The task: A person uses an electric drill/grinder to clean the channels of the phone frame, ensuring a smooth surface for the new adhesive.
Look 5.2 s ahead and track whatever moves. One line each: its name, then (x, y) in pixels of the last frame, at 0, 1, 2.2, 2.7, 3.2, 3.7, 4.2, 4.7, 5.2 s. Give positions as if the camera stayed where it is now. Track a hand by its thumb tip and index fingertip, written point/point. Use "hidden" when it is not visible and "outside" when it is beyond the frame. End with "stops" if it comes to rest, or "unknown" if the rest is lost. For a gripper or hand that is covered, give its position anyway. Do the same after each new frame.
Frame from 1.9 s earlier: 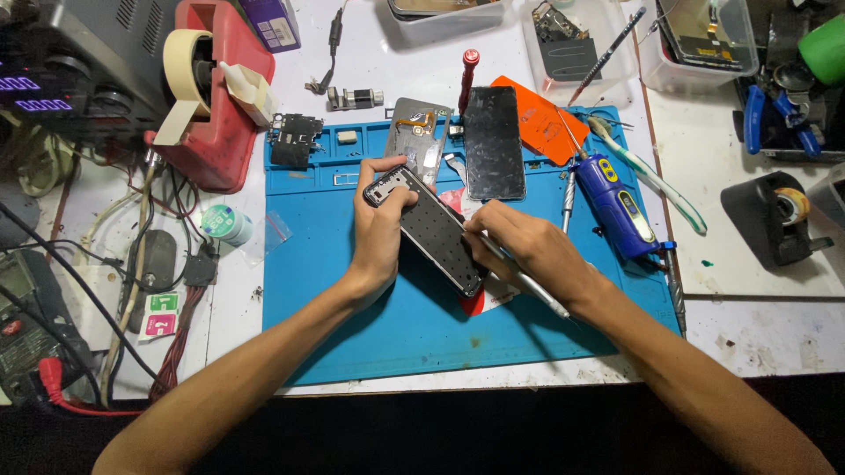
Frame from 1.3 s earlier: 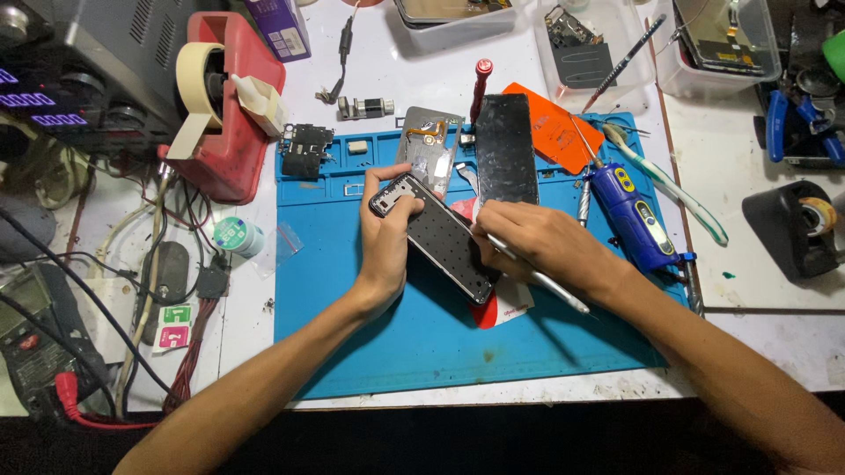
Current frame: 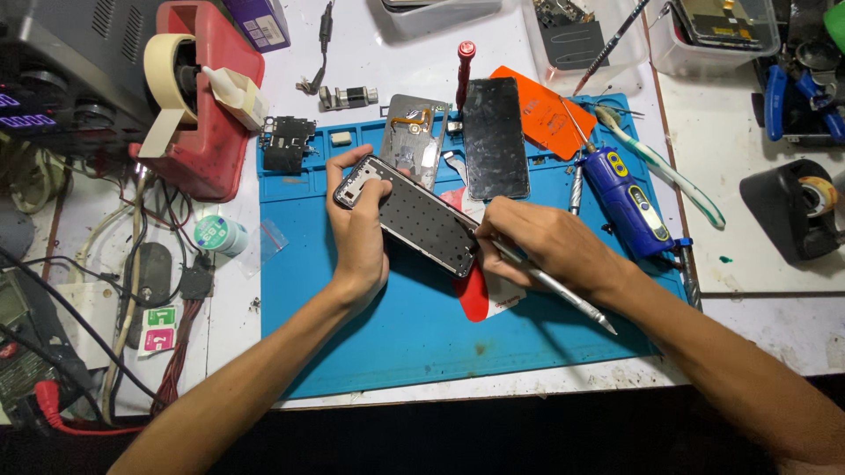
black phone frame: (408, 216) (410, 217) (409, 215) (413, 225) (414, 223) (419, 227) (437, 242) (445, 248) (448, 249)
silver metal craft knife: (552, 284) (540, 285) (540, 285) (536, 289) (546, 284) (545, 284) (538, 281) (529, 281) (530, 276)
left hand: (385, 183)/(370, 149) (386, 185)/(370, 147) (385, 182)/(370, 147) (389, 193)/(376, 157) (392, 192)/(379, 155) (403, 193)/(391, 155) (415, 208)/(410, 173) (428, 209)/(426, 171) (428, 210)/(428, 172)
right hand: (489, 243)/(494, 241) (480, 249)/(487, 243) (483, 247)/(486, 244) (474, 251)/(481, 247) (479, 252)/(486, 246) (479, 240)/(481, 240) (473, 235)/(481, 235) (466, 232)/(478, 233) (467, 225)/(480, 232)

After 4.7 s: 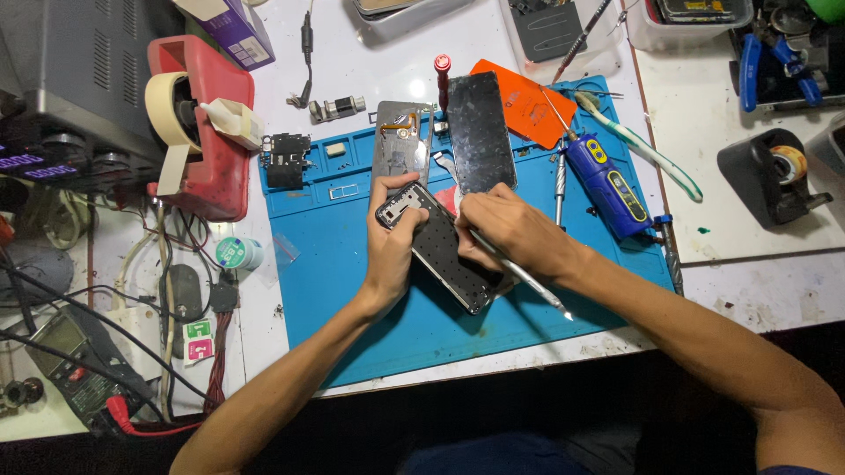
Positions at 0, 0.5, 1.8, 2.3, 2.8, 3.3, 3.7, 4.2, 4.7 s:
silver metal craft knife: (518, 272) (517, 267) (511, 252) (505, 256) (512, 261) (507, 253) (507, 257) (507, 256) (514, 259)
right hand: (457, 232)/(468, 232) (457, 226)/(469, 232) (461, 225)/(458, 217) (460, 229)/(460, 226) (460, 229)/(464, 227) (458, 226)/(462, 223) (456, 227)/(465, 226) stops

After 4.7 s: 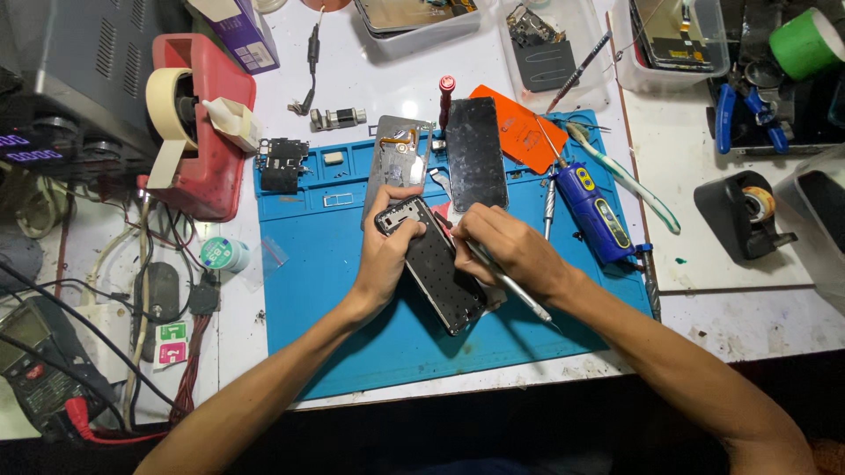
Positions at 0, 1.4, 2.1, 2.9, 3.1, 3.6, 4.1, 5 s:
black phone frame: (432, 264) (432, 264) (438, 252) (433, 253) (426, 251) (423, 249) (422, 250) (434, 257)
silver metal craft knife: (504, 278) (502, 280) (511, 278) (513, 274) (517, 285) (510, 297) stops
left hand: (417, 227)/(418, 194) (418, 227)/(421, 196) (426, 213)/(423, 185) (415, 215)/(415, 185) (409, 214)/(408, 185) (406, 216)/(402, 184) (406, 216)/(402, 185) (416, 223)/(414, 192)

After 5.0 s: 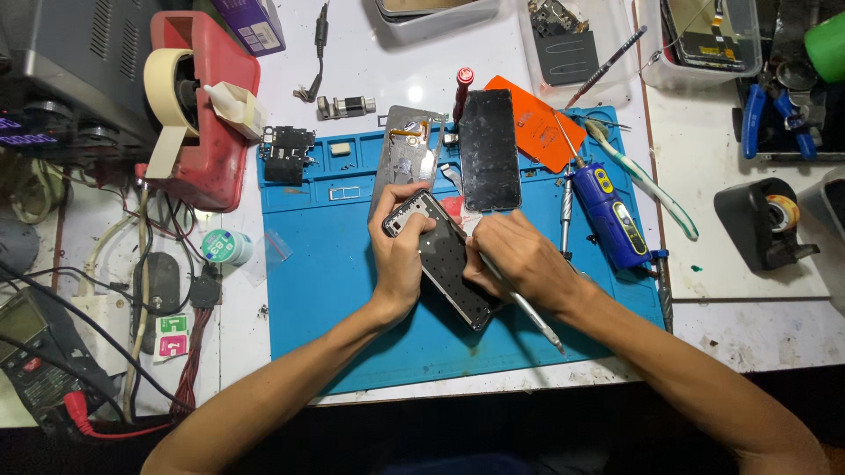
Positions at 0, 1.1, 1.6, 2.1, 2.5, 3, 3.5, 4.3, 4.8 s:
black phone frame: (442, 259) (448, 262) (450, 268) (449, 273) (454, 267) (452, 270) (435, 265) (416, 238) (410, 237)
silver metal craft knife: (519, 301) (518, 290) (515, 281) (543, 275) (554, 236) (505, 245) stops
blue electric rotary grinder: (610, 216) (610, 216) (610, 216) (610, 216) (610, 216) (610, 216) (610, 210) (578, 204) (588, 180)
left hand: (424, 222)/(424, 190) (429, 226)/(430, 194) (438, 230)/(446, 197) (446, 230)/(461, 196) (449, 225)/(460, 190) (440, 193)/(471, 191) (407, 179)/(471, 189) (411, 147)/(479, 180) (413, 150)/(471, 181)
right hand: (471, 247)/(480, 256) (460, 238)/(475, 243) (462, 230)/(478, 242) (478, 226)/(491, 237) (516, 197)/(512, 194) (512, 216)/(501, 198) (586, 202)/(620, 165) (556, 234)/(563, 180) (571, 207)/(587, 162)

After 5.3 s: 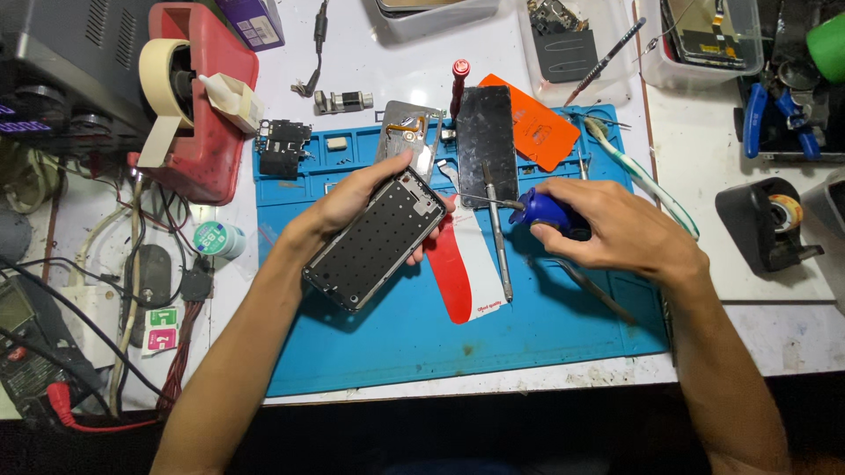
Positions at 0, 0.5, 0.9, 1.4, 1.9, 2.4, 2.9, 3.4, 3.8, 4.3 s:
black phone frame: (375, 240) (370, 241) (372, 242) (371, 240) (372, 241) (371, 240) (374, 245) (376, 245) (382, 241) (397, 234)
left hand: (412, 152)/(448, 215) (417, 163)/(452, 229) (414, 163)/(435, 229) (409, 159)/(434, 224) (408, 153)/(435, 221) (415, 157)/(436, 224) (416, 166)/(438, 218) (414, 163)/(439, 214) (413, 153)/(450, 209) (399, 144)/(456, 182)
right hand: (533, 235)/(532, 202) (535, 248)/(524, 195) (536, 253)/(525, 199) (535, 250)/(526, 197) (525, 243)/(522, 210) (526, 244)/(523, 210) (528, 248)/(525, 216) (524, 250)/(523, 217) (526, 248)/(524, 219) (530, 235)/(529, 203)

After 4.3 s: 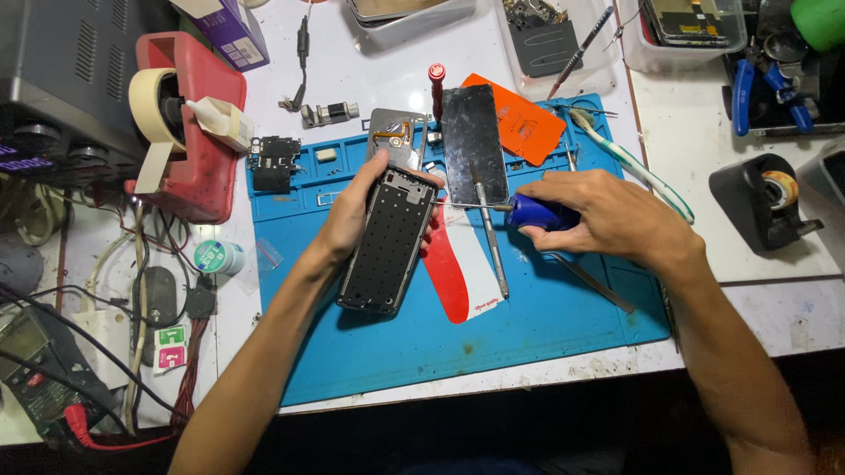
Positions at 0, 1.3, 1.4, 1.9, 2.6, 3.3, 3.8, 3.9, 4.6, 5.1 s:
left hand: (381, 154)/(443, 185) (363, 142)/(432, 165) (367, 143)/(435, 166) (373, 147)/(439, 171) (369, 150)/(443, 171) (369, 145)/(441, 170) (368, 146)/(440, 169) (368, 146)/(440, 170) (383, 161)/(431, 188) (383, 168)/(427, 187)
right hand: (519, 232)/(517, 200) (533, 237)/(522, 180) (533, 235)/(522, 179) (529, 237)/(518, 178) (527, 226)/(520, 188) (532, 238)/(519, 181) (531, 238)/(519, 181) (533, 237)/(520, 178) (528, 235)/(517, 193) (529, 237)/(519, 183)

